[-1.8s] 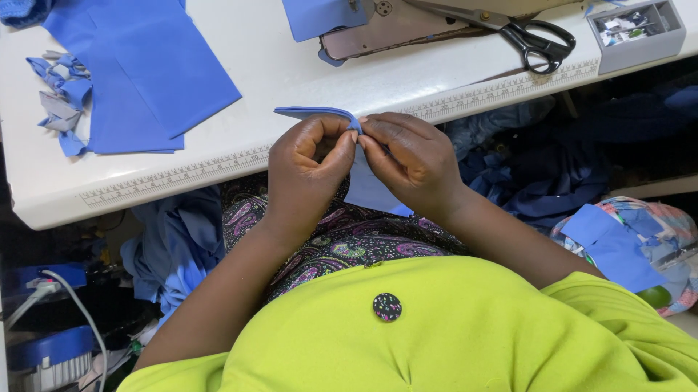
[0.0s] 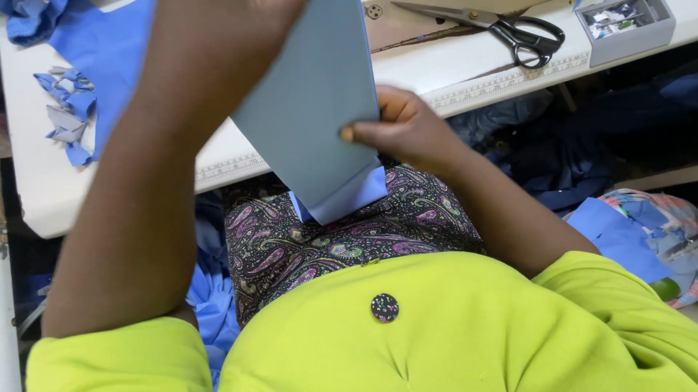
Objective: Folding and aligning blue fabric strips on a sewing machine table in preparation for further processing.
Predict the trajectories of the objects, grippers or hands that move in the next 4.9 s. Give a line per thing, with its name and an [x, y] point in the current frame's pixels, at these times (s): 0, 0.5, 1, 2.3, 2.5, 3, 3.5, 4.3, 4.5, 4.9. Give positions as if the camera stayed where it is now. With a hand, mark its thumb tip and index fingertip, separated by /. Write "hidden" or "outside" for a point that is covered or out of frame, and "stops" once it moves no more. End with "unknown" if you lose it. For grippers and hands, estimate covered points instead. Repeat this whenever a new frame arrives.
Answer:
blue fabric strip: [311, 98] [296, 60] [337, 116] [346, 118] [346, 116] [345, 113] [346, 109] [344, 86] [345, 76] [340, 57]
right hand: [347, 134]/[346, 120] [351, 117]/[344, 90] [379, 187]/[374, 170] [375, 169]/[366, 173] [376, 167]/[366, 170] [375, 159]/[367, 164] [376, 152]/[368, 158] [378, 139]/[381, 147] [378, 143]/[373, 149] [372, 147]/[367, 154]

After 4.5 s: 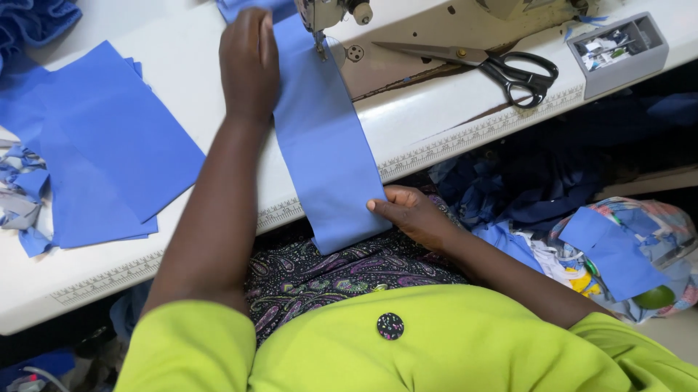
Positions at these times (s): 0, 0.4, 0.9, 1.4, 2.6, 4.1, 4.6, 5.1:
blue fabric strip: [325, 136] [318, 120] [337, 155] [316, 124] [300, 87] [277, 77] stops
blue fabric strip: [125, 131] [125, 131] [125, 131] [125, 131] [125, 131] [104, 169] [89, 162] [264, 195]
left hand: [266, 19]/[271, 26] [357, 173]/[351, 150] [337, 106]/[332, 88] [360, 200]/[362, 185] [331, 144]/[340, 135] [104, 248]/[97, 236] [84, 238]/[87, 248] [313, 273]/[320, 251]
right hand: [367, 202]/[362, 207] [361, 211]/[356, 217] [365, 199]/[365, 210] [364, 196]/[366, 205] [358, 140]/[354, 136] [356, 139]/[347, 130] [356, 141]/[344, 130] [321, 217]/[300, 233]

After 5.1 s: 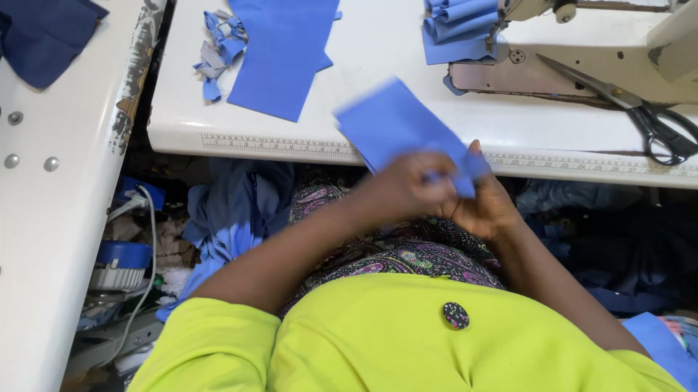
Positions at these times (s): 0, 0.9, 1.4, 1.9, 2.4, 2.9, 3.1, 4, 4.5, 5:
blue fabric strip: [404, 131] [475, 194] [474, 198] [477, 180] [483, 190] [491, 197] [489, 196] [493, 117] [481, 48] [455, 124]
left hand: [447, 187]/[455, 177] [481, 151]/[479, 155] [470, 156]/[465, 157] [462, 154]/[457, 156] [484, 155]/[479, 157] [489, 153]/[487, 151] [481, 154]/[484, 155] unknown
right hand: [464, 154]/[435, 163] [480, 170]/[491, 144] [491, 162]/[483, 150] [517, 150]/[517, 145] [490, 161]/[496, 144] [499, 164]/[509, 141] [498, 160]/[503, 142] [577, 99]/[570, 75] [513, 120]/[520, 96] [472, 212]/[468, 203]

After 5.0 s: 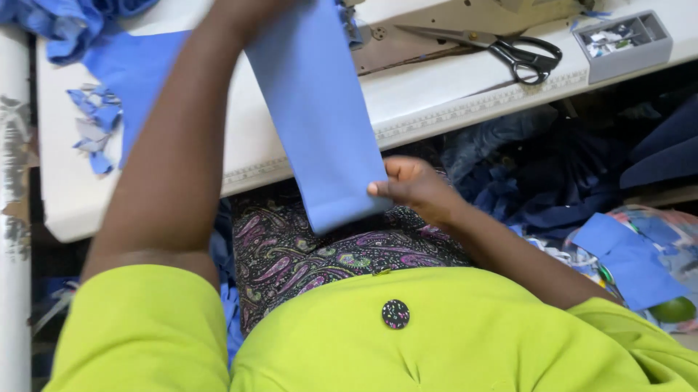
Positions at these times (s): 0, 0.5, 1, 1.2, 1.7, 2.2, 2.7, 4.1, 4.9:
blue fabric strip: [318, 114] [350, 131] [354, 129] [356, 129] [351, 127] [353, 123] [347, 98] [354, 108] [339, 76]
right hand: [367, 187]/[365, 180] [384, 197]/[374, 190] [383, 190]/[374, 186] [381, 187]/[373, 185] [378, 179]/[372, 180] [378, 171]/[372, 175] [378, 158]/[372, 162] [382, 150]/[382, 156] [396, 141]/[398, 131]

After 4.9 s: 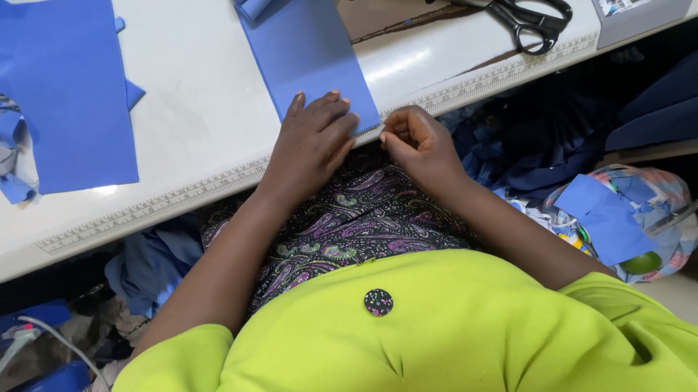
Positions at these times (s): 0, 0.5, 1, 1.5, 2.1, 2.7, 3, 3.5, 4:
blue fabric strip: [305, 60] [302, 39] outside outside stops
blue fabric strip: [79, 93] [79, 93] [79, 93] [79, 93] [220, 112] [303, 129] [320, 147] [291, 142] [310, 170]
left hand: [357, 142]/[358, 122] [338, 116]/[349, 104] [297, 31]/[310, 18] [202, 76]/[196, 64] [256, 138]/[251, 140] [216, 122]/[245, 126] [239, 154]/[233, 129] [285, 169]/[257, 140] [288, 191]/[301, 176]
right hand: [382, 136]/[383, 123] [374, 117]/[363, 96] [349, 39]/[330, 21] [351, 72]/[340, 59] [304, 111]/[304, 103] [310, 136]/[302, 107] [329, 124]/[320, 96] [300, 230]/[266, 149] [326, 132]/[332, 85]

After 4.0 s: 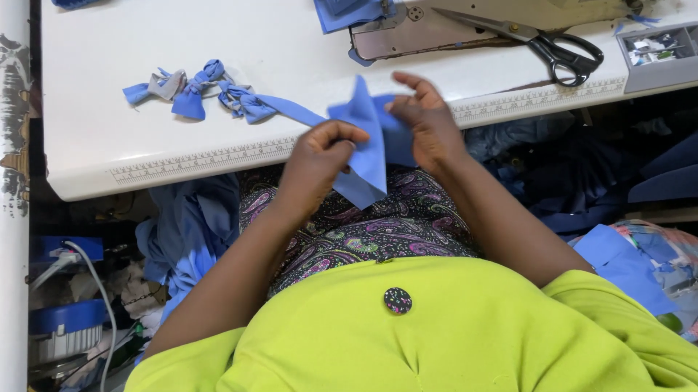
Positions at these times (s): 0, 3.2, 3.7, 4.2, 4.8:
blue fabric strip: [362, 147] hidden [391, 145] [394, 173] [426, 193]
blue fabric strip: hidden [437, 99] [437, 99] [539, 177] [482, 235]
blue fabric offcut: [619, 267] [680, 242] [483, 209] [562, 242] [649, 294]
right hand: [389, 108]/[399, 74] [694, 253]/outside [474, 161]/[484, 138] [587, 212]/[584, 200] [498, 189]/[493, 171]

